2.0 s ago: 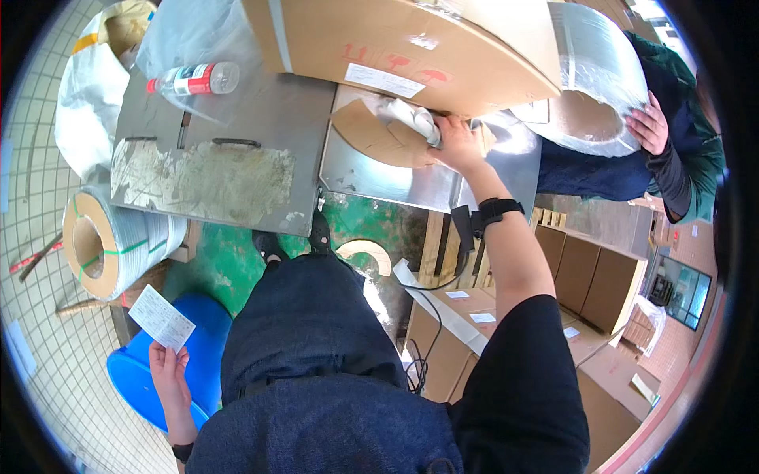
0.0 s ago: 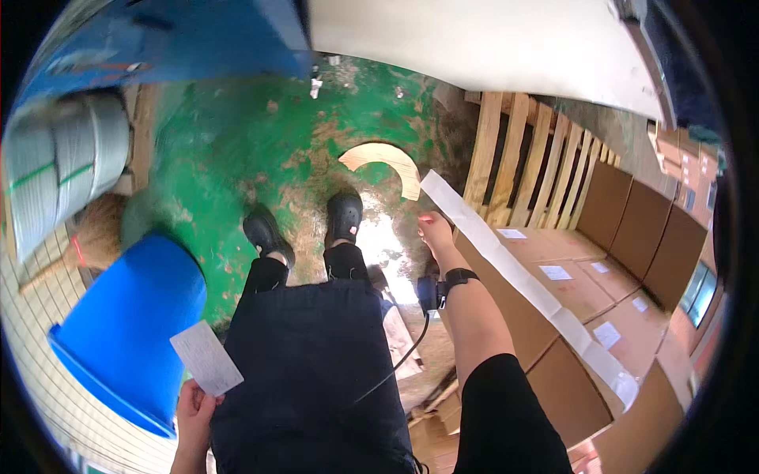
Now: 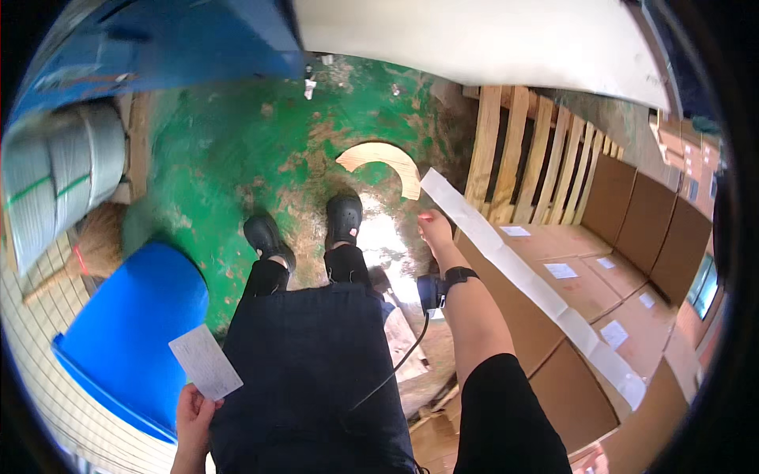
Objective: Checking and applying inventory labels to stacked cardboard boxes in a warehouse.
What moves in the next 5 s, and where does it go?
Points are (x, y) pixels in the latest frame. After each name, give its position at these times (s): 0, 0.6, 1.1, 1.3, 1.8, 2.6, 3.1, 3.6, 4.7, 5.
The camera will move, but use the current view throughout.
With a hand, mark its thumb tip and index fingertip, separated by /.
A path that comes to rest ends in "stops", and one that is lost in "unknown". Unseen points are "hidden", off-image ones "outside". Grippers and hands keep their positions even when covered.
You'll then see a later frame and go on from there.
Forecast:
white printed label: (205, 361) (197, 234) (170, 297) (176, 370) (154, 466) hidden hidden hidden (21, 282) hidden
curved cardboard scrap: (385, 155) (390, 145) (392, 143) (287, 182) hidden hidden hidden hidden hidden hidden
left hand: (211, 398)/(206, 385) (200, 265)/(192, 259) (174, 335)/(169, 324) (187, 412)/(179, 396) outside unknown
right hand: (419, 219)/(419, 217) (408, 163)/(415, 156) (416, 180)/(417, 176) (380, 215)/(379, 208) (98, 398)/(96, 389) unknown

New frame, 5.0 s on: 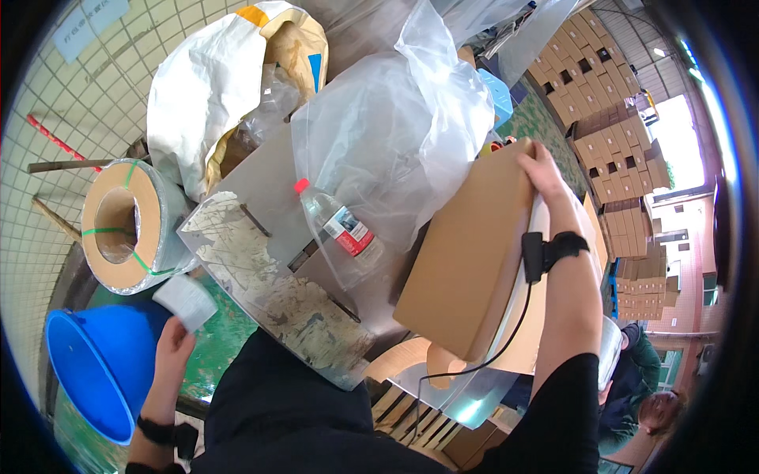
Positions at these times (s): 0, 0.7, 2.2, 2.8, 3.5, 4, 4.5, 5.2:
white printed label: (185, 301) (470, 151) (476, 223) (468, 221) hidden hidden hidden hidden
strapped cardboard box: (486, 261) (478, 285) (497, 291) (493, 255) (514, 270) (488, 303) stops
curved cardboard scrap: (442, 365) (442, 365) (442, 365) (442, 365) (442, 365) (442, 365) (414, 392) (295, 362)
curved cardboard scrap: (401, 355) hidden hidden hidden hidden hidden (449, 381) (437, 390)
left hand: (194, 336)/(190, 317) (455, 113)/(463, 122) (466, 198)/(461, 204) (454, 198)/(453, 204) (422, 143)/(423, 158) (250, 287)/(255, 286) (370, 378)/(375, 353) (259, 405)/(250, 378)
right hand: (521, 155)/(532, 140) (466, 225)/(476, 181) (452, 269)/(443, 253) (452, 198)/(445, 182) (457, 186)/(462, 169) (409, 450)/(408, 431) (430, 389)/(446, 390) (377, 411)/(376, 402)

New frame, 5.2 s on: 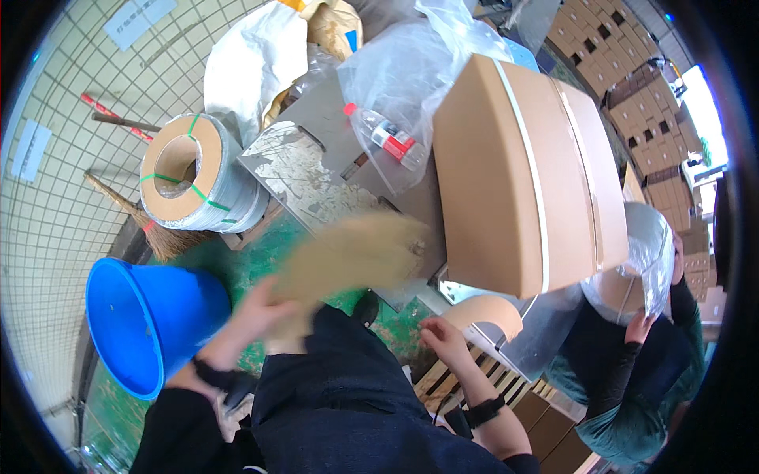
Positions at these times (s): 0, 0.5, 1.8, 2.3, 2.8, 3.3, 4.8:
strapped cardboard box: (522, 178) (521, 174) (516, 152) stops
curved cardboard scrap: (338, 258) (126, 339) stops
large clear plastic bag: (403, 83) (403, 83) (385, 68) (397, 51) (393, 55) (405, 59) (383, 59)
plastic bottle with red label: (387, 137) (387, 137) (341, 145) (335, 134) stops
left hand: (296, 306)/(291, 280) (95, 330)/(86, 329) (314, 92)/(315, 96) (323, 91)/(323, 95) (325, 99)/(328, 102) (330, 102)/(331, 104) (254, 250)/(256, 241)
right hand: (423, 333)/(421, 325) (426, 151)/(432, 159) (464, 201)/(482, 174) (481, 181)/(499, 164) (505, 100)/(503, 105) (460, 102)/(454, 103) (463, 331)/(464, 325)

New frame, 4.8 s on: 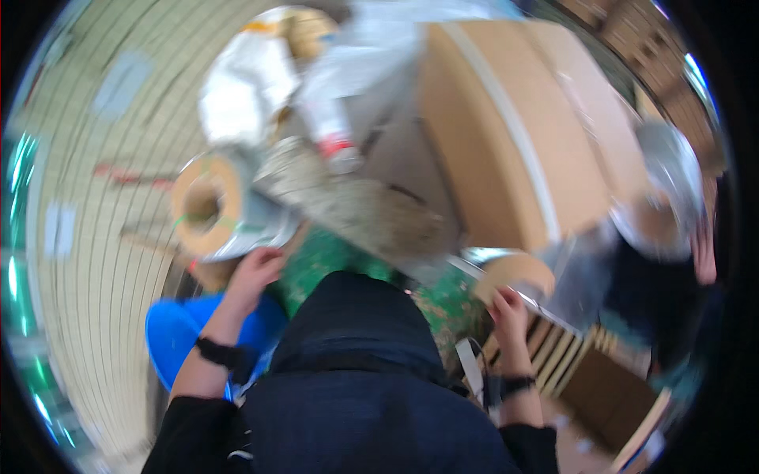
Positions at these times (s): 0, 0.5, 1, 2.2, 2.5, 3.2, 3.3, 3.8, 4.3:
curved cardboard scrap: (516, 270) (257, 284) (195, 369) stops
long strip of white labels: (471, 365) (471, 365) (471, 365) (471, 365) (471, 365) outside (505, 473) (504, 467) (492, 438)
left hand: (280, 261)/(282, 252) (187, 331)/(215, 312) (150, 351)/(148, 347) (463, 435)/(473, 430) (521, 447)/(527, 444) outside outside outside outside
right hand: (496, 294)/(496, 288) (250, 351)/(230, 351) (278, 363)/(270, 345) outside outside outside outside outside (483, 473)/(498, 459)

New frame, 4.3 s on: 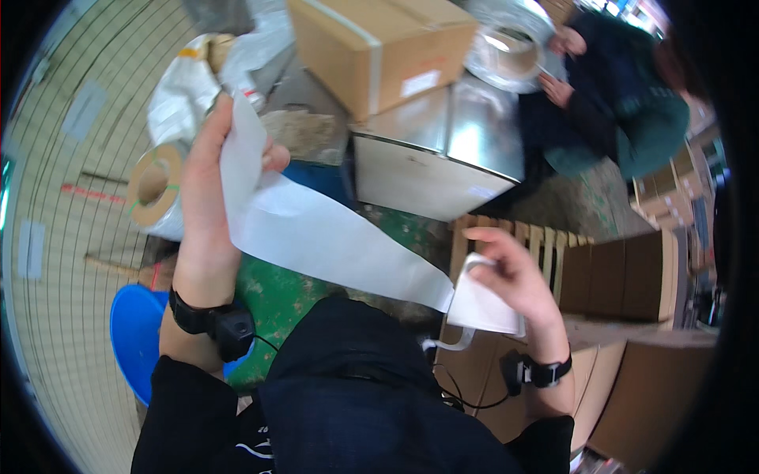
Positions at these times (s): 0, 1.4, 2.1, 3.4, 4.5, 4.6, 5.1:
long strip of white labels: (484, 299) (212, 242) (475, 366) (675, 358) (654, 334) (649, 331) (598, 329)
white backing paper strip: (314, 235) (112, 291) hidden hidden hidden hidden hidden
left hand: (228, 100)/(239, 121) (105, 306)/(90, 284) (454, 199)/(478, 219) (665, 313)/(666, 310) (669, 294)/(680, 283) (667, 281)/(677, 271) (617, 292)/(618, 294)
right hand: (473, 274)/(473, 238) (176, 150)/(181, 144) (564, 427)/(568, 417) (623, 427)/(623, 427) (615, 400)/(615, 397) (615, 393)/(616, 391) (616, 369)/(630, 362)

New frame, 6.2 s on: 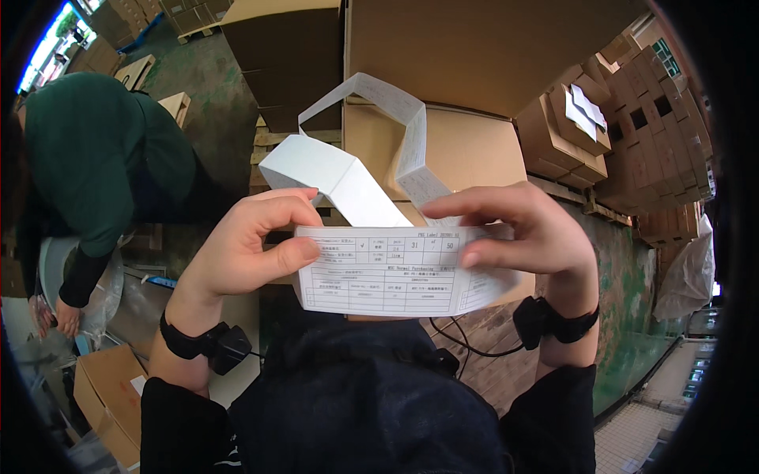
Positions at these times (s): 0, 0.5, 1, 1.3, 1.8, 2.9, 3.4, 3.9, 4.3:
long strip of white labels: (379, 243) (393, 244) (375, 241) (347, 203) (341, 200) (317, 230) (456, 244) (446, 228) (416, 231)
white printed label: hidden hidden hidden hidden hidden (440, 204) (589, 180) (657, 115) (527, 79)
left hand: (314, 249)/(314, 244) (309, 272)/(316, 266) (297, 276)/(307, 270) (310, 246)/(317, 237) (344, 248)/(352, 230) (325, 306)/(378, 212) (450, 264)/(466, 225) (466, 205)/(467, 180) (438, 218)/(420, 181)
right hand: (458, 266)/(433, 222) (522, 257)/(506, 215) (489, 248)/(479, 215) (413, 252)/(430, 194) (377, 234)/(374, 222) (471, 228)/(473, 219) (600, 223)/(590, 205) (665, 128)/(657, 122) (530, 80)/(528, 83)

